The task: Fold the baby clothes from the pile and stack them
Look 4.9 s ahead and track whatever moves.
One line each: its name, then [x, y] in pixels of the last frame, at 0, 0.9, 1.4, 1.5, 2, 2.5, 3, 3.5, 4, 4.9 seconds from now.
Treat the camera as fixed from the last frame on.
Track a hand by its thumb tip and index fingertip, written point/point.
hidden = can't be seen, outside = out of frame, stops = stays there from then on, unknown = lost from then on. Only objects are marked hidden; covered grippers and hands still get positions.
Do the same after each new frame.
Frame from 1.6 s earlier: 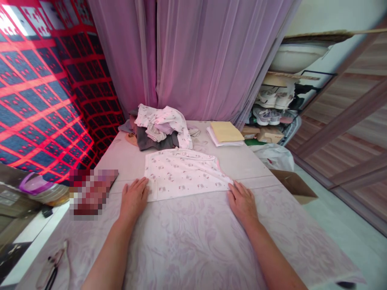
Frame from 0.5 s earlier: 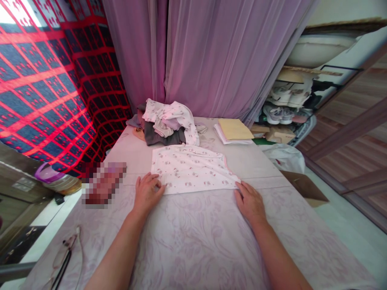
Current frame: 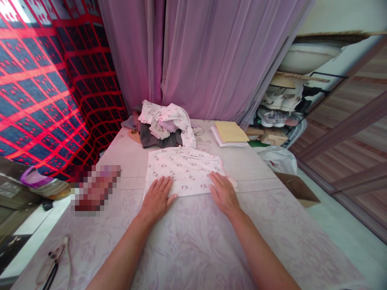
left hand: [176, 195]/[174, 180] [175, 196]/[176, 182] [174, 194]/[174, 181] [174, 194]/[174, 181] [172, 189]/[173, 180] [180, 175]/[177, 176] [180, 174]/[177, 176] [179, 173]/[178, 173] [191, 189]/[184, 177] [171, 192]/[167, 179]
right hand: [211, 186]/[207, 175] [198, 182]/[198, 172] [227, 188]/[225, 180] [229, 189]/[226, 181] [230, 189]/[228, 180] [201, 170]/[200, 169] [201, 169]/[201, 171] [188, 183]/[187, 172] [192, 182]/[190, 172] [211, 184]/[208, 175]

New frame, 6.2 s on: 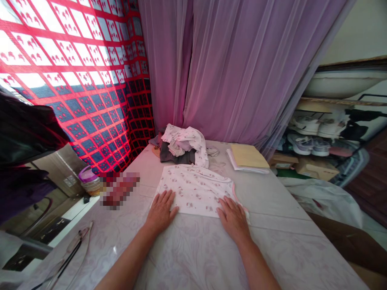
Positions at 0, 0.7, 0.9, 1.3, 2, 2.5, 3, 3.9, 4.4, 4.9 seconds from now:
white printed baby shirt with pink neckline: [197, 191] [197, 191] [197, 191] [193, 193] [195, 192] [196, 192] [195, 190] [194, 197] stops
left hand: [177, 207]/[175, 193] [177, 202]/[175, 194] [177, 190]/[176, 189] [178, 193]/[176, 185] [171, 181]/[173, 178] [172, 169]/[172, 167] [169, 171]/[171, 171] [164, 181]/[167, 183] [164, 180]/[167, 181] [160, 175]/[165, 176]
right hand: [220, 209]/[218, 200] [220, 209]/[218, 201] [216, 195]/[211, 191] [191, 167]/[188, 160] [220, 144]/[221, 144] [220, 140]/[220, 139] [225, 157]/[223, 157] [226, 175]/[227, 170] [229, 184]/[229, 184] [231, 185]/[230, 190]

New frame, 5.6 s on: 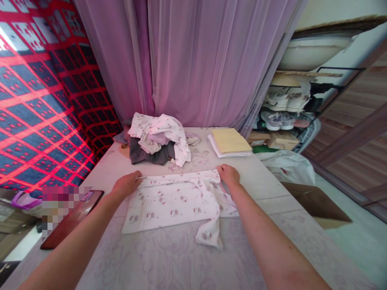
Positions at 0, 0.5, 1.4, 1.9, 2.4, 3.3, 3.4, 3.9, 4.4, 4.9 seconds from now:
left hand: [140, 179]/[140, 180] [141, 179]/[141, 180] [150, 195]/[153, 188] [156, 194]/[159, 188] [198, 214]/[189, 193] [155, 218]/[155, 194] [156, 218]/[160, 196] [160, 213]/[167, 208] [194, 231]/[192, 236] [150, 176]/[149, 177]
right hand: [218, 166]/[218, 171] [220, 171]/[217, 171] [210, 199]/[217, 205] [214, 192]/[212, 188] [219, 189]/[214, 182] [215, 183]/[211, 183] [215, 183]/[211, 183] [217, 183]/[211, 182] [220, 182]/[213, 183] [212, 172]/[209, 172]

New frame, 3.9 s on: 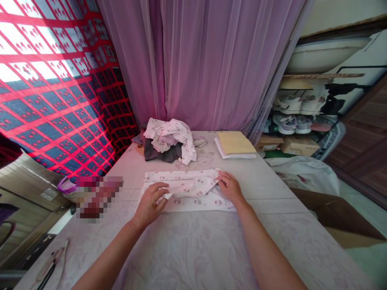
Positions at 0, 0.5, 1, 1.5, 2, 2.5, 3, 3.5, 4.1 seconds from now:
left hand: [166, 198]/[172, 195] [189, 210]/[188, 215] [159, 169]/[159, 170] [157, 177]/[154, 175] [154, 178]/[152, 174] [155, 181]/[153, 174] [180, 188]/[181, 187] [197, 186]/[196, 190] [177, 177]/[180, 176]
right hand: [220, 181]/[215, 180] [222, 180]/[216, 181] [215, 171]/[213, 170] [212, 167]/[211, 167] [205, 182]/[202, 177] [214, 176]/[214, 178] [217, 172]/[218, 170] [218, 169]/[217, 169] [217, 169]/[215, 169]

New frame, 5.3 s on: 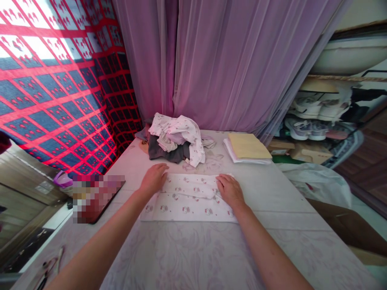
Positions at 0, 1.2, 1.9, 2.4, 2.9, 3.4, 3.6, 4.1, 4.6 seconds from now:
left hand: [167, 175]/[170, 170] [164, 174]/[164, 173] [186, 187]/[187, 177] [189, 188]/[189, 178] [209, 192]/[207, 194] [207, 192]/[204, 180] [208, 196]/[204, 181] [211, 203]/[214, 192] [212, 204]/[215, 193]
right hand: [218, 181]/[215, 178] [217, 174]/[216, 176] [193, 187]/[190, 178] [223, 176]/[218, 173] [229, 172]/[227, 175] [211, 185]/[206, 178] [224, 180]/[220, 178] [230, 176]/[228, 178] [216, 184]/[216, 174]

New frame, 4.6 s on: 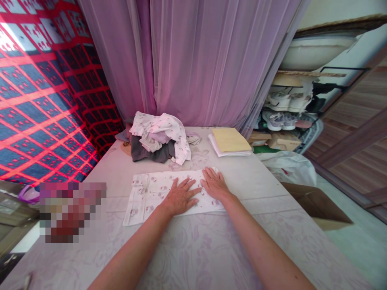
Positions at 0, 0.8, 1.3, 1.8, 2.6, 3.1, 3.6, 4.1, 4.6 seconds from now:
left hand: [198, 201]/[201, 190] [160, 173]/[157, 175] [164, 177]/[167, 173] [160, 185]/[156, 176] [160, 186]/[155, 176] [189, 199]/[188, 194] [195, 192]/[193, 194] [195, 197]/[196, 191] [198, 199]/[198, 188]

